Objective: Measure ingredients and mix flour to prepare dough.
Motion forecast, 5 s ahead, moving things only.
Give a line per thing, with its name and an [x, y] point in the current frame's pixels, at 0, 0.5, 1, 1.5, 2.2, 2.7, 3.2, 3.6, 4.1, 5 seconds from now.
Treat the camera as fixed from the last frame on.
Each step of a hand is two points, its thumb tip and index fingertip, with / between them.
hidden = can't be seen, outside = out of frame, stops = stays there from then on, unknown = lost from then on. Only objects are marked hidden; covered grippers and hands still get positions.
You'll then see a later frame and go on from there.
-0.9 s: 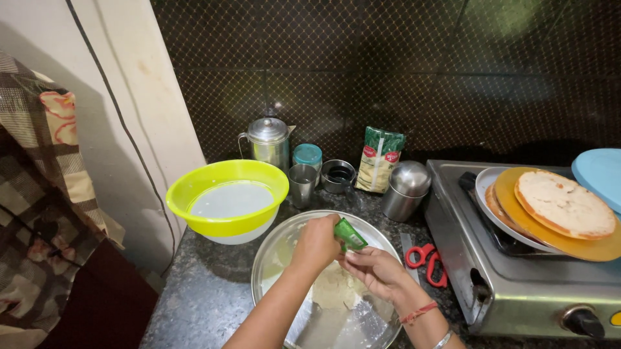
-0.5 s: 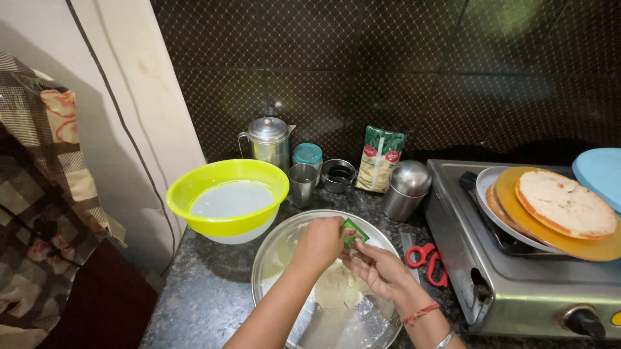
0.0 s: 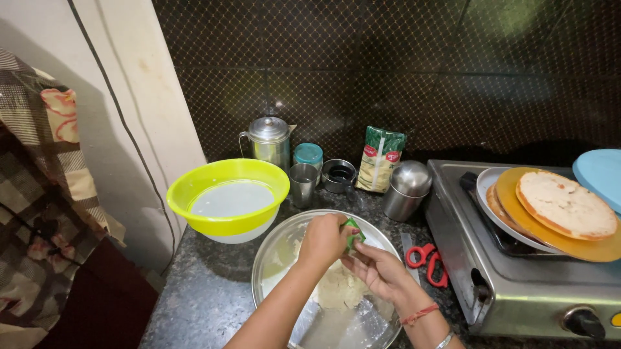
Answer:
left hand: [353, 229]/[347, 229] [341, 238]/[344, 226] [351, 228]/[351, 213] [349, 229]/[349, 224] [348, 231]/[344, 229] [353, 229]/[347, 229] [349, 228]/[347, 224] [344, 232]/[348, 222] [350, 228]/[350, 222] [352, 233]/[351, 227]

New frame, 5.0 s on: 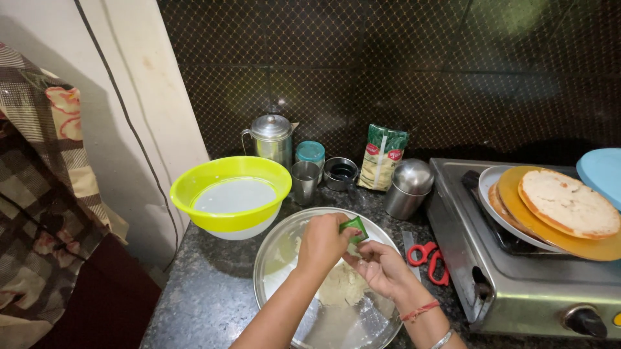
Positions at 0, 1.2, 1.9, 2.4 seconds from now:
small green sachet: [354, 229] [355, 230] [346, 223] [308, 224]
left hand: [354, 231]/[353, 225] [352, 234]/[348, 221] [347, 228]/[338, 218] [305, 229]/[307, 228]
right hand: [364, 245]/[361, 244] [364, 247]/[362, 247] [357, 247]/[348, 245] [358, 241]/[352, 240]

